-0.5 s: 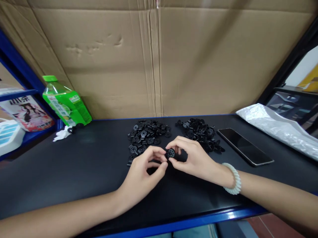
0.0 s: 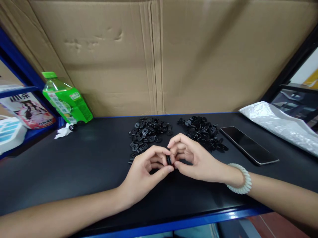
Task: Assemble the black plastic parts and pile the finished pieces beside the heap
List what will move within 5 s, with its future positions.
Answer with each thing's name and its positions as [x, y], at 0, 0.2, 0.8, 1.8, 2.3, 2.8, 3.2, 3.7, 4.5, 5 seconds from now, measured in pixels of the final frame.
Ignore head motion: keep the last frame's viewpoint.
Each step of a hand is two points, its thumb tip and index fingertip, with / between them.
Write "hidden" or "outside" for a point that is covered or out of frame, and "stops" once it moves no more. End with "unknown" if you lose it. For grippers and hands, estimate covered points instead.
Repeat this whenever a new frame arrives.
black plastic clip: [169, 160] [170, 163] [173, 171] [191, 133] hidden hidden hidden hidden hidden hidden
black plastic clip: hidden hidden hidden hidden hidden [169, 151] [170, 150] [169, 152] [172, 161] [173, 165]
left hand: [172, 167]/[171, 156] [173, 171]/[174, 161] [176, 177]/[182, 165] [168, 169]/[177, 154] [172, 179]/[186, 171] [171, 178]/[184, 172] [166, 161]/[171, 151] [170, 161]/[169, 156] [169, 167]/[172, 160] [171, 170]/[177, 161]
right hand: [176, 168]/[171, 151] [181, 164]/[174, 148] [181, 182]/[160, 168] [197, 142]/[189, 133] [180, 153]/[168, 136] [174, 154]/[170, 144] [173, 153]/[172, 149] [168, 158]/[166, 150] [175, 169]/[160, 157] [177, 174]/[160, 164]

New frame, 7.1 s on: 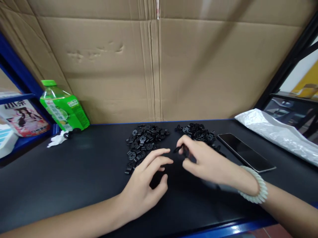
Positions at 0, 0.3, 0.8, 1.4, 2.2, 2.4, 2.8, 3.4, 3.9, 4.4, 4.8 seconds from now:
black plastic clip: hidden hidden hidden [170, 155] [168, 166] [170, 171] [171, 176] [170, 167] hidden hidden hidden
left hand: [162, 174]/[173, 166] [170, 191]/[181, 189] [173, 194]/[182, 198] [167, 179]/[176, 179] [165, 172]/[169, 163] [167, 175]/[174, 167] [169, 180]/[176, 173] [161, 169]/[168, 157] [167, 184]/[174, 171] [168, 183]/[180, 178] [169, 181]/[173, 174]
right hand: [187, 159]/[178, 150] [194, 140]/[185, 125] [170, 163]/[162, 161] [173, 154]/[169, 157] [170, 169]/[164, 159] [174, 177]/[158, 159] [174, 186]/[154, 171] [178, 177]/[164, 162] [188, 143]/[184, 129] [181, 155]/[174, 152] [178, 165]/[168, 156]

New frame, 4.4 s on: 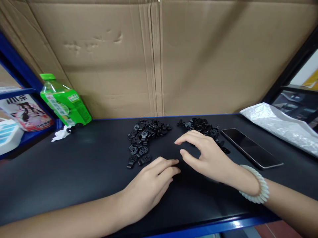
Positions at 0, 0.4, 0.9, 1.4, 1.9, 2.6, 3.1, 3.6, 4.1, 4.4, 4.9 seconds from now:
black plastic clip: hidden [170, 172] [173, 175] [173, 176] [195, 130] hidden hidden hidden hidden hidden hidden
left hand: [170, 178]/[182, 173] [171, 176]/[175, 169] [179, 185]/[177, 169] [169, 170]/[170, 172] [159, 158]/[163, 151] [124, 175]/[121, 160] [156, 157]/[155, 155] [168, 167]/[172, 162] [173, 178]/[178, 170] [175, 182]/[181, 172] [176, 184]/[184, 174]
right hand: [183, 150]/[176, 147] [180, 161]/[170, 151] [179, 188]/[156, 171] [175, 188]/[159, 169] [197, 139]/[188, 129] [198, 130]/[192, 126] [196, 132]/[190, 130] [190, 142]/[182, 141] [178, 184]/[161, 170] [178, 187]/[160, 174] [184, 191]/[157, 175]

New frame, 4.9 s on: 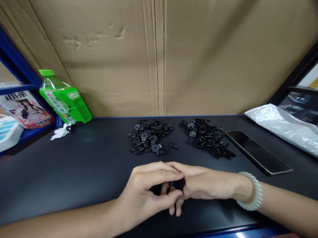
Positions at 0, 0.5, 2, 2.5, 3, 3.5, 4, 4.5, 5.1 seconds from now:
black plastic clip: [178, 184] [173, 174] hidden hidden hidden hidden hidden hidden hidden
black plastic clip: hidden hidden [171, 166] [176, 174] [173, 169] hidden hidden hidden hidden
black plastic clip: [174, 145] [174, 145] [174, 145] [174, 145] [174, 145] [174, 145] [175, 144] [178, 143] [180, 148]
left hand: [179, 190]/[188, 180] [163, 171]/[174, 165] [169, 170]/[174, 161] [175, 181]/[180, 170] [163, 164]/[171, 161] [168, 162]/[170, 155] [167, 163]/[170, 158] [169, 165]/[172, 164] [168, 166]/[173, 166]
right hand: [188, 199]/[159, 180] [179, 189]/[160, 167] [183, 171]/[168, 153] [181, 188]/[157, 173] [176, 181]/[161, 163] [204, 129]/[197, 114] [184, 153]/[177, 153] [185, 142]/[179, 145] [186, 149]/[180, 147]

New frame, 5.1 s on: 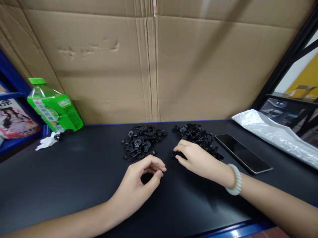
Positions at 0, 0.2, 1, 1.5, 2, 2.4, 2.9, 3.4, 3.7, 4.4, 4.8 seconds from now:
black plastic clip: [173, 154] [172, 161] [164, 171] [166, 178] [167, 183] [167, 187] [166, 170] hidden hidden hidden hidden
left hand: [161, 171]/[165, 171] [160, 171]/[164, 169] [164, 177]/[167, 167] [168, 185]/[172, 172] [170, 191]/[175, 177] [169, 190]/[176, 183] [156, 169]/[163, 159] [162, 188]/[170, 168] [160, 186]/[170, 181] [158, 178]/[167, 173] [157, 174]/[163, 177]
right hand: [178, 155]/[173, 153] [178, 161]/[176, 160] [168, 179]/[165, 162] [169, 191]/[153, 173] [175, 197]/[152, 179] [172, 196]/[155, 187] [172, 182]/[157, 168] [195, 131]/[190, 122] [176, 164]/[169, 162] [175, 175]/[166, 177] [168, 183]/[164, 178]

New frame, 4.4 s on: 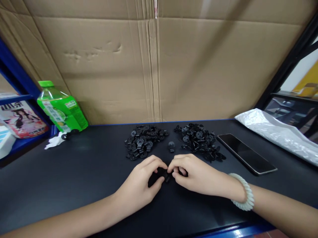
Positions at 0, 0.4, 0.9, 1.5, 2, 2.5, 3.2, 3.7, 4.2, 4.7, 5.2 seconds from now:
black plastic clip: [166, 176] [166, 175] [167, 169] [169, 178] [170, 180] [169, 183] [167, 172] [184, 143] hidden hidden hidden
black plastic clip: [171, 146] [171, 146] [171, 146] [171, 146] [171, 146] [171, 146] [171, 146] [171, 146] [171, 147] [193, 125] hidden
left hand: [160, 177]/[169, 172] [159, 173]/[165, 175] [167, 175]/[168, 167] [170, 183]/[175, 174] [172, 186]/[178, 177] [170, 185]/[173, 183] [162, 166]/[167, 162] [164, 171]/[167, 163] [164, 173]/[167, 169] [165, 175]/[167, 172] [165, 175]/[167, 174]
right hand: [177, 174]/[168, 175] [170, 181]/[166, 177] [166, 185]/[172, 163] [175, 190]/[160, 172] [177, 194]/[160, 179] [177, 195]/[151, 175] [167, 192]/[156, 169] [183, 151]/[181, 142] [183, 147]/[175, 145] [195, 126]/[193, 126] [204, 125]/[200, 125]

